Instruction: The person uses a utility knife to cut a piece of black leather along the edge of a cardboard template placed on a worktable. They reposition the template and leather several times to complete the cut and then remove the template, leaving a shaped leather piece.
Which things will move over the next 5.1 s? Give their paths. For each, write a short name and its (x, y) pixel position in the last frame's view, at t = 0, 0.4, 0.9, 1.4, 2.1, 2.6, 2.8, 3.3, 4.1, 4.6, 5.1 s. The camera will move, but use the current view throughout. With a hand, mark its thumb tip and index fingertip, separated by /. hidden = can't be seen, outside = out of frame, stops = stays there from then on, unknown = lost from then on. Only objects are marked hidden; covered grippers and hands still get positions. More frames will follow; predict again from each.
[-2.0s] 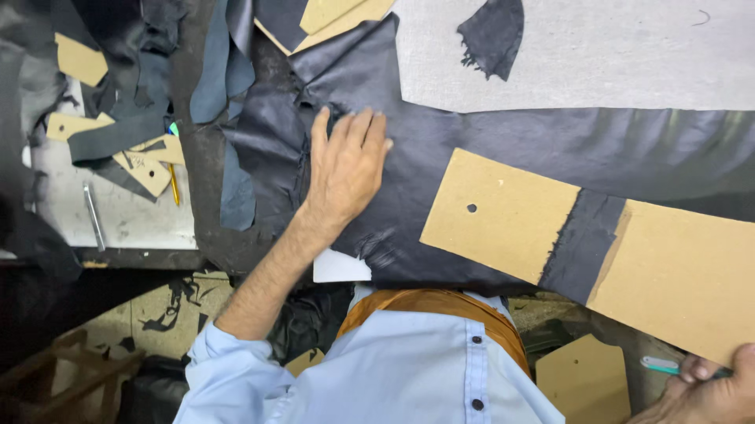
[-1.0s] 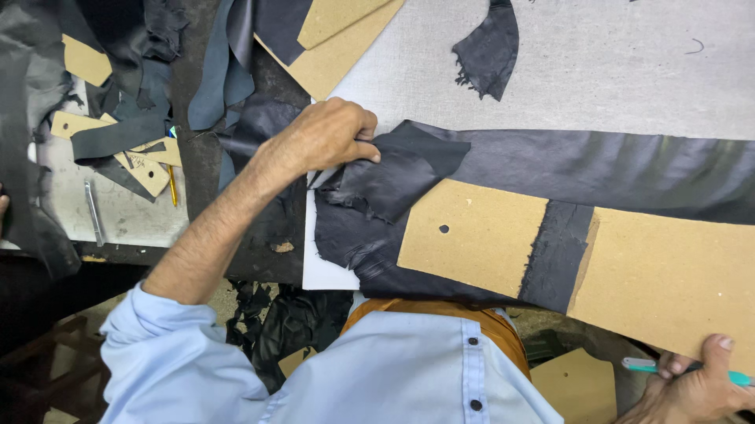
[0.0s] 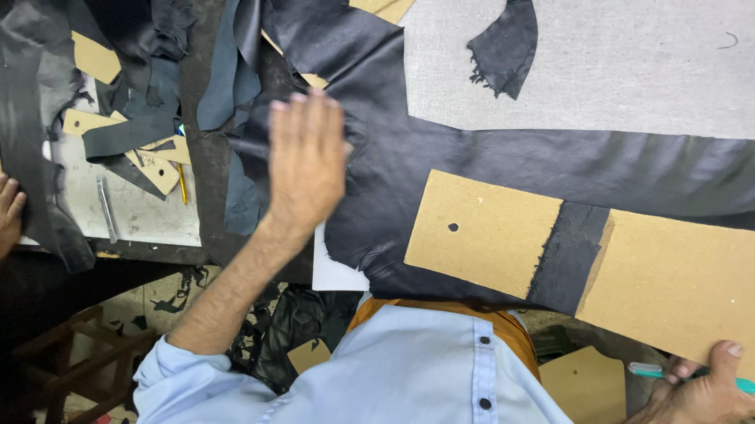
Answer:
long cardboard template with black band: (675, 280) (637, 274) (562, 242) (588, 238) (617, 236) (517, 196) (528, 200) (473, 182) (487, 176) (669, 221) (703, 228)
large black leather piece: (572, 183) (549, 180) (534, 247) (559, 238) (559, 238) (559, 238) (559, 238) (559, 238) (585, 225) (615, 220) (632, 221)
teal utility knife: (698, 377) (667, 365) (607, 327) (620, 323) (629, 325) (612, 340) (614, 333) (665, 350) outside outside outside
left hand: (349, 149)/(332, 104) (319, 175)/(292, 147) (322, 156)/(291, 137) (324, 157)/(301, 132) (387, 235)/(366, 177) (335, 215)/(322, 166) (337, 219)/(326, 169) (331, 219)/(321, 170) (350, 215)/(341, 163) (707, 327)/(729, 269) (699, 315)/(725, 264)
right hand: (723, 350)/(720, 342) (688, 330)/(694, 335) (616, 292)/(629, 292) (628, 282)/(645, 277) (627, 299)/(615, 312) (617, 326)/(632, 311) (615, 316)/(615, 321) (654, 329)/(649, 320) outside outside outside

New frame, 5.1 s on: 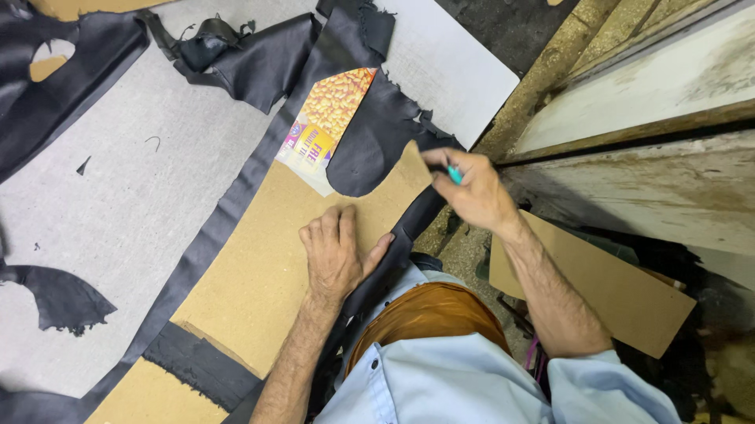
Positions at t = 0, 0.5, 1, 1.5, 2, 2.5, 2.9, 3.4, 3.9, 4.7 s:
long cardboard template with black band: (254, 265) (249, 261) (253, 262) (257, 264) (257, 264) (257, 264) (245, 299) (241, 301) (245, 296) (219, 311)
teal utility knife: (454, 174) (438, 179) (463, 145) (465, 117) (489, 98) (463, 158) (445, 179) (424, 203) (401, 225) (405, 218)
left hand: (391, 238)/(350, 207) (403, 224)/(360, 192) (393, 210)/(392, 187) (395, 198)/(412, 167) (395, 196)/(415, 164) (361, 245)/(355, 219) outside outside outside outside
right hand: (430, 175)/(409, 165) (435, 172)/(416, 143) (449, 137)/(442, 109) (439, 125)/(446, 118) (457, 102)/(464, 99) (432, 164)/(433, 133) unknown

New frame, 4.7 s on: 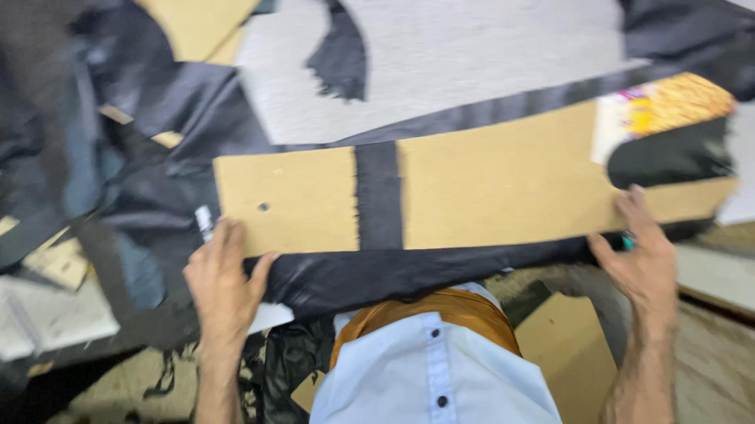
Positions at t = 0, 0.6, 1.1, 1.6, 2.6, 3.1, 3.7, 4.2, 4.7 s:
long cardboard template with black band: (472, 186) (466, 181) (459, 174) (494, 181) (495, 175) (420, 169) (490, 178) (469, 174) (422, 176)
large black leather piece: (474, 197) (474, 197) (474, 197) (474, 197) (504, 193) (397, 180) (510, 183) (456, 193) (462, 192)
teal utility knife: (626, 243) (619, 243) (615, 242) (609, 245) (653, 228) (644, 229) (632, 231) outside outside
left hand: (272, 258)/(238, 225) (242, 251)/(202, 222) (238, 243)/(207, 220) unknown
right hand: (592, 235)/(620, 197) (593, 242)/(621, 197) (588, 241)/(618, 197) (588, 245)/(617, 202) (606, 220)/(641, 190) unknown

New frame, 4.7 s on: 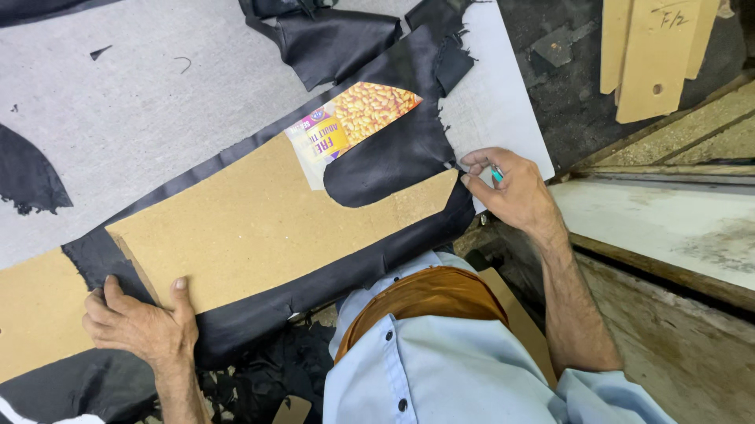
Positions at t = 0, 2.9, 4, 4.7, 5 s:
teal utility knife: (497, 175) hidden (482, 1) (492, 161) (496, 153)
left hand: (182, 286)/(115, 291) (320, 222)/(275, 189) (323, 227)/(270, 186) (325, 227)/(272, 186) (330, 232)/(275, 185)

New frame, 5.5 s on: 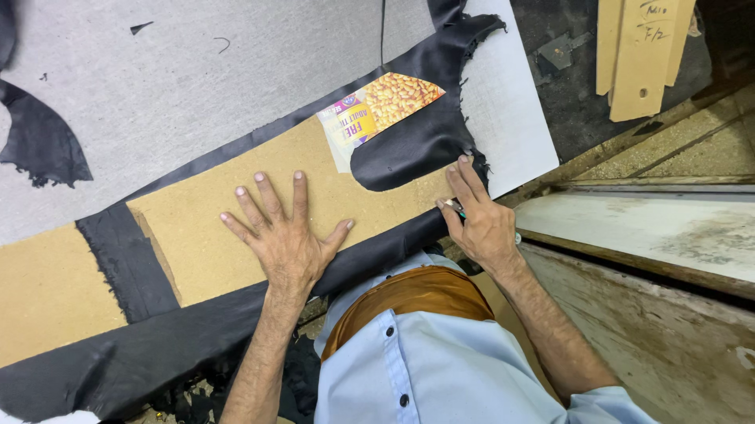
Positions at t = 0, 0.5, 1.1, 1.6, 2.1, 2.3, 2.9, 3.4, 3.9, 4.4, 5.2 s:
long cardboard template with black band: (234, 224) (234, 224) (254, 210) (264, 199) (251, 212) (253, 212) (265, 215) (241, 224) (258, 207) stops
large black leather piece: (242, 241) (242, 241) (242, 241) (242, 241) (242, 241) (242, 241) (242, 241) (242, 241) (242, 241) (242, 241) (254, 227)
teal utility knife: (459, 212) (462, 214) (473, 201) (491, 176) (477, 195) (481, 195) (498, 190) (475, 204) (529, 174) (498, 45) (479, 18)
left hand: (351, 224)/(300, 175) (350, 225)/(299, 176) (279, 236)/(232, 214) (60, 324)/outside (62, 329)/outside (68, 333)/outside (81, 339)/outside (71, 362)/(7, 372) (186, 312)/(116, 312) (494, 188)/(474, 168) (489, 174)/(486, 167)
right hand: (443, 204)/(452, 172) (440, 208)/(452, 171) (446, 200)/(458, 171) (464, 175)/(476, 151) (450, 195)/(461, 168) (456, 193)/(467, 168) (472, 187)/(483, 160) (451, 201)/(462, 168) (506, 158)/(513, 138) (464, 55)/(478, 20) (461, 13)/(476, 6)

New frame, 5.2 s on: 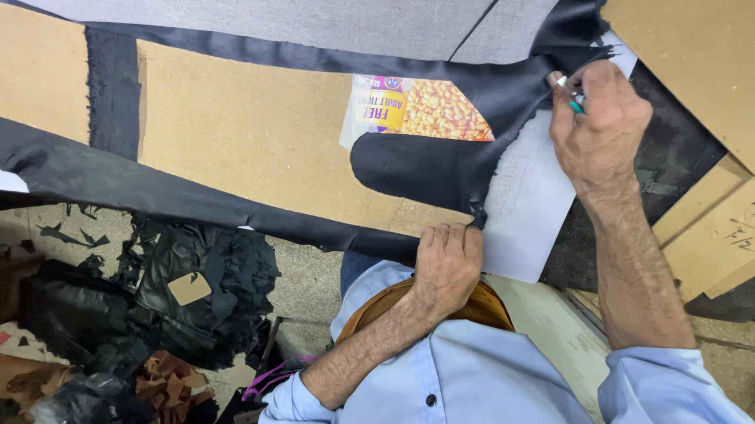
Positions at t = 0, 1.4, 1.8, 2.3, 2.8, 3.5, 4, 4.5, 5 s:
long cardboard template with black band: (218, 130) (218, 130) (218, 130) (218, 130) (218, 130) (218, 130) (218, 130) (268, 120) (269, 122)
large black leather piece: (222, 139) (262, 140) (266, 143) (261, 139) (259, 134) (266, 138) stops
teal utility knife: (576, 104) (628, 172) (553, 249) (544, 240) (549, 235) (548, 232) (480, 268) (605, 205) (626, 219)
left hand: (470, 247)/(471, 239) (426, 186)/(406, 123) (432, 215)/(405, 124) (429, 213)/(401, 123) (436, 218)/(460, 190) (444, 230)/(482, 215) (434, 242)/(457, 210) (399, 222)/(407, 192) (381, 216)/(387, 199)
right hand: (565, 85)/(582, 90) (612, 140)/(614, 139) (532, 231)/(538, 230) (530, 220)/(540, 216) (534, 211)/(543, 214) (527, 211)/(544, 203) (478, 249)/(498, 231) (567, 222)/(623, 206) (426, 256)/(434, 237)

